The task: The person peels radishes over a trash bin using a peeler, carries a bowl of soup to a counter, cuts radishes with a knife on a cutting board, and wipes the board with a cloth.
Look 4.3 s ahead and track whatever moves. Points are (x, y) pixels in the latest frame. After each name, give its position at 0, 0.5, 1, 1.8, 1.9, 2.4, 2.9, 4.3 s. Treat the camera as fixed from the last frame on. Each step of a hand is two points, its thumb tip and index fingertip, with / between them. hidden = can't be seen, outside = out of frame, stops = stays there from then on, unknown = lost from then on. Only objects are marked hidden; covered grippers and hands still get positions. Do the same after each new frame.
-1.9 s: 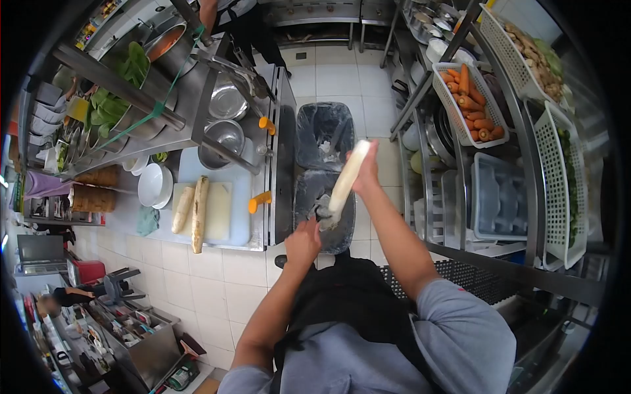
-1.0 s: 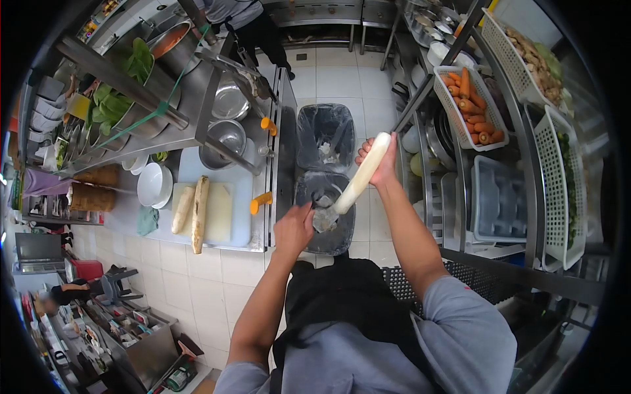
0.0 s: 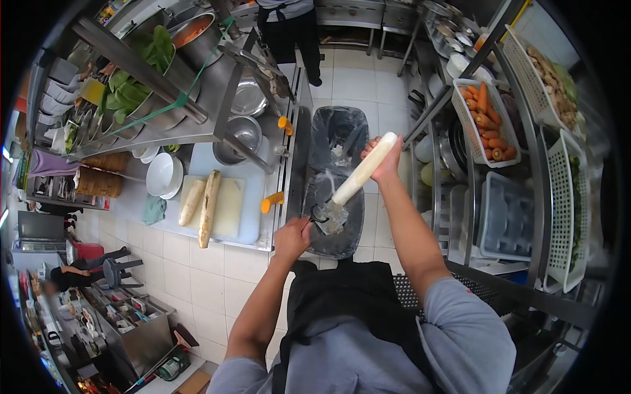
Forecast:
long curved peeled white radish: (365, 169) (368, 175) (367, 185) (359, 195) (332, 199) (179, 215) (170, 194) (207, 206)
short white radish: (192, 202) (192, 202) (192, 202) (192, 202) (192, 202) (192, 202) (174, 205) (231, 215)
black Y-shaped peeler: (317, 215) (325, 211) (335, 194) (314, 216) (307, 215) (169, 233) (163, 206) (202, 176)
left hand: (312, 223)/(310, 216) (315, 224)/(314, 216) (324, 204)/(321, 197) (321, 237)/(307, 227) (318, 248)/(300, 230) (180, 247)/(170, 246) (165, 222)/(156, 218) (160, 237)/(162, 240)
right hand: (402, 134)/(379, 141) (406, 150)/(382, 150) (396, 143)/(378, 158) (383, 148)/(359, 166) (351, 154)/(327, 173) (195, 204)/(191, 201) (177, 207)/(166, 201) (201, 149)/(204, 144)

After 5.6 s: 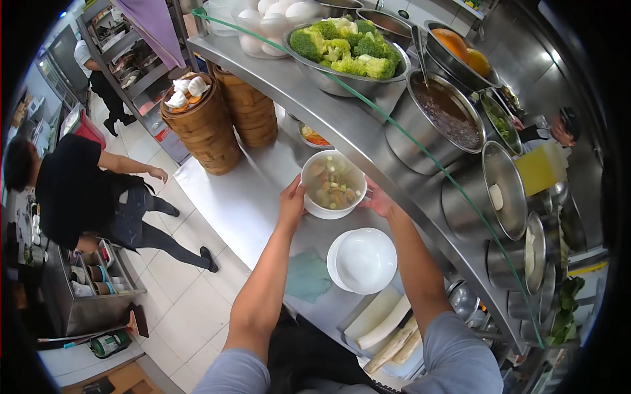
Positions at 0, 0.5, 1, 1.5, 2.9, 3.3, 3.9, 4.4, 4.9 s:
short white radish: (408, 347) (408, 347) (408, 347) (408, 347) (408, 347) (408, 347) (408, 347) (418, 346) (418, 356)
white bowl of soup on a saucer: (333, 183) (233, 213) (81, 245) (44, 252) (38, 256) hidden hidden hidden hidden
left hand: (304, 184)/(303, 173) (197, 226)/(198, 212) (70, 260)/(73, 251) (43, 268)/(45, 266) (40, 266)/(41, 264) (75, 246)/(78, 245) (263, 358)/(271, 357) (405, 335)/(409, 332) (413, 309)/(412, 299)
right hand: (372, 178)/(361, 174) (269, 195)/(268, 190) (91, 225)/(97, 221) (42, 233)/(48, 233) (70, 232)/(75, 234) (176, 299)/(178, 297) (304, 384)/(306, 380) (410, 363)/(420, 359) (423, 365)/(433, 346)

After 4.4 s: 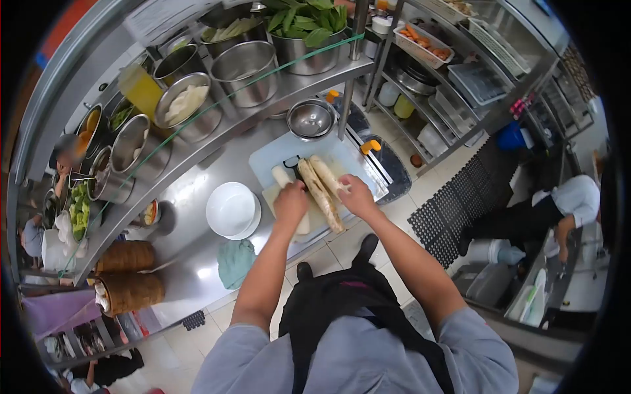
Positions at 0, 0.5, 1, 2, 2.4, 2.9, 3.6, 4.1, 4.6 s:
short white radish: (328, 178) (357, 170) (422, 140) (418, 118) (407, 104) (407, 108) (406, 104) (404, 109) (407, 111)
black Y-shaped peeler: (294, 166) (295, 161) (309, 134) (414, 94) (407, 141) (406, 97) (405, 96) (404, 91) (405, 88)
left hand: (302, 192)/(303, 187) (296, 174)/(287, 173) (310, 145)/(302, 145) (412, 105)/(406, 109) (405, 149)/(399, 152) (404, 104)/(398, 109) (403, 106)/(397, 110) (401, 101)/(395, 106) (400, 95)/(396, 102)
right hand: (339, 192)/(341, 180) (356, 175)/(344, 160) (415, 126)/(403, 136) (409, 98)/(399, 113) (403, 85)/(392, 98) (400, 87)/(389, 100) (402, 83)/(391, 94) (398, 88)/(385, 102) (398, 89)/(387, 106)

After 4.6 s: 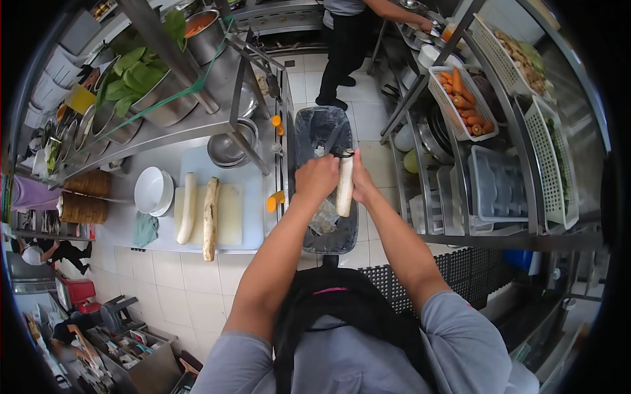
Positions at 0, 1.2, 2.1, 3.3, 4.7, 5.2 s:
short white radish: (345, 183) (346, 185) (353, 178) (366, 169) (356, 176) (357, 174)
black Y-shaped peeler: (342, 156) (342, 158) (327, 216) (328, 204) (327, 187) (328, 215)
left hand: (335, 161)/(329, 167) (334, 164)/(328, 168) (322, 219)/(317, 221) (326, 214)/(319, 216) (326, 197)/(320, 198) (324, 219)/(318, 219)
right hand: (357, 148)/(336, 161) (361, 149)/(339, 161) (378, 146)/(353, 157) (393, 141)/(371, 148) (379, 142)/(359, 153) (382, 142)/(363, 154)

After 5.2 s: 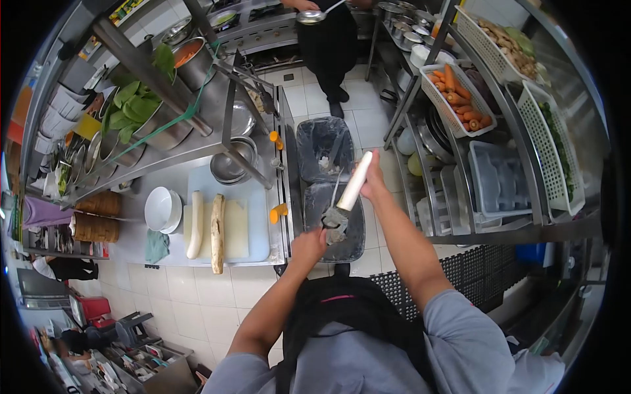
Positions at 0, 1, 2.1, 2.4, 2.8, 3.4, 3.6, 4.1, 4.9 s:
short white radish: (355, 181) (344, 197) (360, 184) (331, 200) (350, 179) (349, 181) (331, 199) (338, 187) (338, 199)
black Y-shaped peeler: (328, 224) (337, 166) (302, 214) (309, 187) (290, 211) (293, 209) (309, 180) (307, 189) (327, 172)
left hand: (325, 228)/(320, 228) (332, 172)/(328, 177) (317, 223)/(313, 228) (309, 198)/(308, 203) (306, 219)/(304, 224) (306, 218)/(304, 223) (306, 189)/(305, 195) (305, 199)/(302, 201) (322, 177)/(318, 183)
right hand: (377, 148)/(359, 161) (353, 156)/(336, 175) (363, 151)/(352, 161) (329, 163)/(314, 175) (354, 145)/(342, 154) (359, 146)/(347, 153) (332, 160)/(316, 172) (348, 147)/(332, 165) (342, 157)/(328, 174)

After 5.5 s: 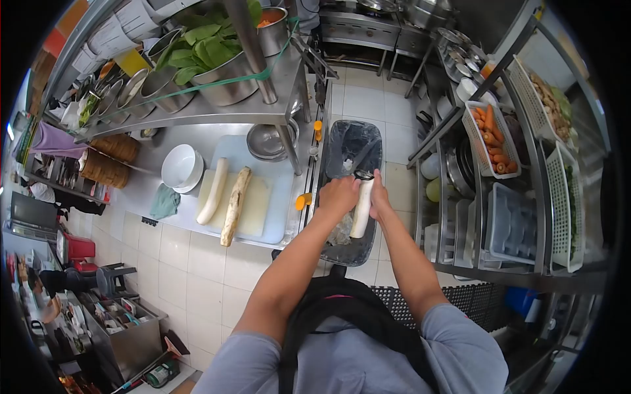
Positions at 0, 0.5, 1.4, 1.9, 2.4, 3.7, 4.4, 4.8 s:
short white radish: (362, 207) (372, 204) (363, 211) (374, 206) (377, 200) (380, 189) (383, 191) (376, 188)
black Y-shaped peeler: (362, 176) (349, 198) (366, 181) (348, 201) (345, 230) (346, 221) (345, 216) (365, 192)
left hand: (358, 181)/(351, 185) (348, 205)/(341, 207) (362, 186)/(355, 191) (347, 208)/(342, 210) (342, 235)/(337, 236) (342, 226)/(335, 229) (340, 223)/(333, 226) (359, 197)/(353, 201)
right hand: (378, 169)/(360, 181) (394, 169)/(373, 182) (380, 172)/(360, 187) (393, 171)/(375, 184) (404, 171)/(383, 178) (410, 160)/(388, 168) (410, 159)/(391, 170) (400, 153)/(385, 165)

